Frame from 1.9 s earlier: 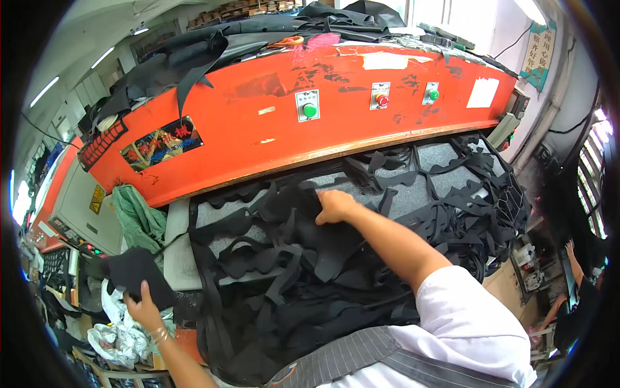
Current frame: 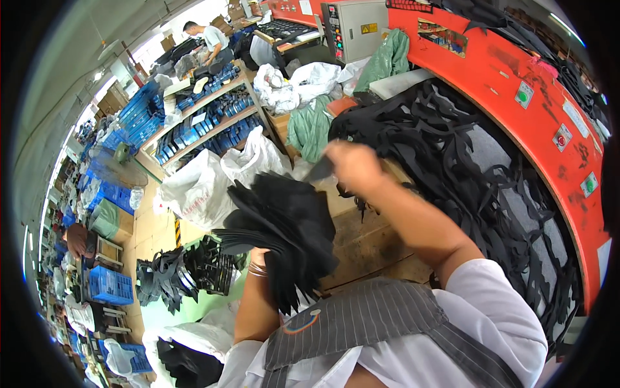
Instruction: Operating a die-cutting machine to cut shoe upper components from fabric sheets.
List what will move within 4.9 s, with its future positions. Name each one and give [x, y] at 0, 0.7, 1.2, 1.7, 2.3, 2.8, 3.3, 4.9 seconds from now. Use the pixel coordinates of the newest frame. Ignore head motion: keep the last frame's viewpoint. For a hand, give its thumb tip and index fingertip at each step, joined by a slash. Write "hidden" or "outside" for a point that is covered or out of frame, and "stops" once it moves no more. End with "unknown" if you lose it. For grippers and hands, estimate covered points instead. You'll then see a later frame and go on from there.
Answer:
stack of black cut fabric pieces: [281, 233] [216, 298] [206, 366] [243, 325] [224, 360] outside outside [58, 221]
white plastic bag of cut pieces: [189, 354] [189, 354] [189, 354] [189, 354] [189, 354] [189, 354] [189, 354] [203, 153]
left hand: [267, 226]/[283, 206] [215, 302]/[218, 272] [207, 355]/[204, 330] [215, 328]/[215, 303] [219, 369]/[213, 347] outside outside unknown
right hand: [336, 166]/[332, 156] [316, 284]/[314, 282] [380, 162]/[378, 159] [370, 151]/[362, 138] [227, 351]/[186, 323] [205, 381]/[172, 372] [217, 370]/[194, 366] outside

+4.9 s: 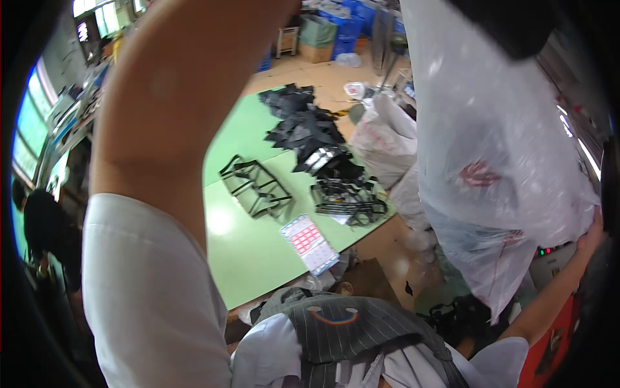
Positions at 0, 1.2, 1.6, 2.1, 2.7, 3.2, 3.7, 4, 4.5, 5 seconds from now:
stack of black cut fabric pieces: [504, 24] [450, 125] [379, 189] [356, 229] [337, 229] [464, 210] [529, 272] [512, 278] [509, 292] [510, 285]
white plastic bag of cut pieces: [489, 170] [438, 207] [396, 213] stops
right hand: [595, 205]/[590, 200] [473, 247]/[472, 248] [399, 306]/[398, 308] [421, 266]/[417, 269] [342, 253]/[346, 240] [465, 230]/[467, 231] [525, 275]/[525, 278] [509, 279]/[510, 283] [509, 288]/[509, 296] [512, 280]/[511, 286]

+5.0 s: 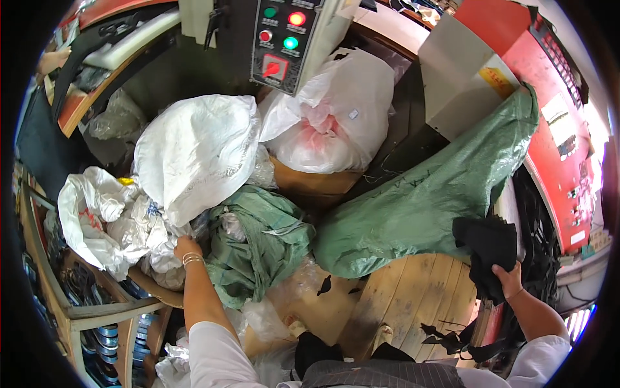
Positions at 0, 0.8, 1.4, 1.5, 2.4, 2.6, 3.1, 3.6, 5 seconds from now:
stack of black cut fabric pieces: [486, 250] [499, 247] [499, 247] [497, 248] [504, 243] [498, 240] [493, 255] [494, 268] outside
white woven sack with red print: [167, 250] [164, 235] [220, 302] [223, 307] [248, 283] [229, 301] [213, 355] outside outside
left hand: [194, 241]/[187, 234] [110, 253]/[108, 248] outside outside [204, 300]/[183, 299] [187, 311]/[179, 314] outside unknown
right hand: [493, 267]/[494, 257] [501, 269]/[501, 258] [502, 268]/[501, 257] [501, 267]/[500, 256] [504, 264]/[504, 254] [503, 261]/[503, 251] [498, 273]/[496, 258] [498, 281]/[495, 264] unknown

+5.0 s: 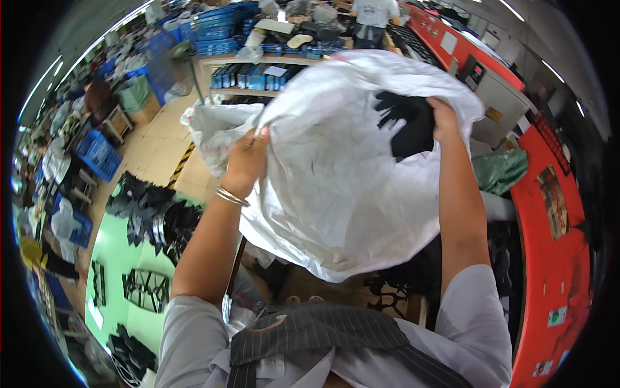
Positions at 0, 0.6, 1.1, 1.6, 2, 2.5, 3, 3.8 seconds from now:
stack of black cut fabric pieces: [409, 121] [206, 238] [81, 318] hidden hidden hidden hidden hidden
white woven sack with red print: [344, 170] [284, 203] [84, 263] [133, 253] stops
left hand: [266, 131]/[270, 134] [117, 267]/[129, 273] unknown
right hand: [427, 97]/[420, 98] [337, 215]/[321, 203] [75, 332]/[69, 312] [233, 325]/[231, 308] [426, 371]/[436, 356] outside unknown

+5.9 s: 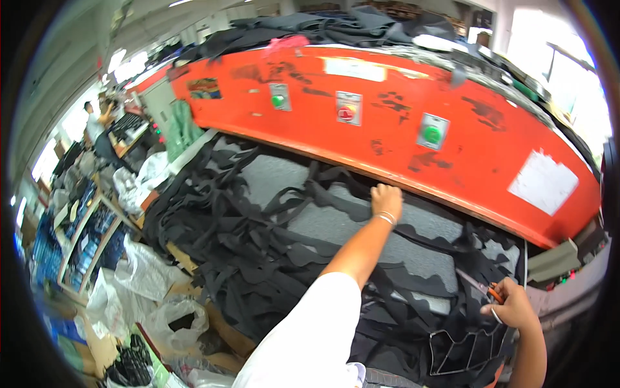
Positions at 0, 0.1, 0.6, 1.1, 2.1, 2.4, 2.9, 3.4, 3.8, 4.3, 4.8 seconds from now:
orange-handled scissors: [482, 288] [475, 264] [408, 224] [467, 220] [497, 263] [477, 249] [538, 264] [539, 310] [529, 302] [522, 277] [540, 266]
black fabric scrap web: [291, 257] [274, 253] [299, 264] [367, 289] [383, 291] [388, 290] [425, 282] [431, 286] [445, 292] [431, 286] [426, 290]
layered black fabric sheets: [426, 204] [375, 188] [376, 197] stops
left hand: [402, 199]/[393, 193] [408, 206]/[399, 204] [381, 223]/[375, 222] [380, 249]/[378, 226] [448, 259]/[442, 251] [449, 264]/[445, 251] [492, 269]/[495, 249] [528, 263]/[523, 263] [518, 274]/[518, 275] [513, 270]/[510, 273] [511, 278]/[511, 276]
right hand: [481, 314]/[500, 296] [472, 278]/[481, 271] [398, 216]/[417, 239] [463, 232]/[476, 237] [500, 263]/[495, 275] [476, 248]/[479, 268] [534, 273]/[534, 277] [536, 319]/[536, 318] [534, 304]/[521, 311] [527, 277]/[517, 297] [542, 268]/[532, 279]

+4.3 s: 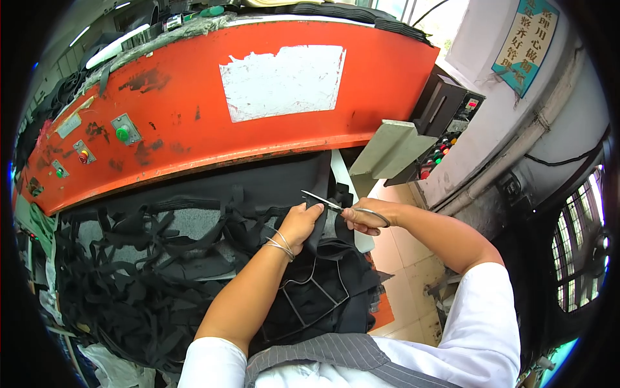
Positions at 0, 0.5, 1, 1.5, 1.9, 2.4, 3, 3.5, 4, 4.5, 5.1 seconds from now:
orange-handled scissors: [341, 209] [369, 181] [361, 285] [368, 209] [340, 210] [376, 279] [281, 284] [238, 286] [193, 285] [152, 281] [108, 224]
metal frame cutting die: [312, 296] [312, 296] [312, 296] [312, 296] [312, 296] [304, 305] [197, 327] [73, 250] [215, 283] [187, 296] [187, 296]
black fabric scrap web: [194, 281] [201, 283] [207, 283] [201, 287] [198, 290] [186, 303] [153, 305] [105, 298] [95, 295] [90, 284] [65, 272]
left hand: [322, 206]/[325, 210] [335, 213]/[337, 209] [346, 182]/[353, 190] [334, 234]/[333, 224] [310, 247]/[305, 226] [300, 342]/[296, 335] [165, 347]/[159, 338] [80, 294]/[78, 291] [188, 296]/[186, 283] [127, 242]/[127, 230] [101, 264]/[99, 259]
right hand: [341, 210]/[359, 230] [367, 187]/[371, 200] [376, 300]/[361, 296] [371, 213]/[373, 224] [344, 223]/[359, 230] [363, 291]/[375, 277] [271, 299]/[291, 283] [132, 324]/[129, 316] [142, 320]/[138, 310] [141, 293]/[158, 282] [95, 224]/[125, 238]

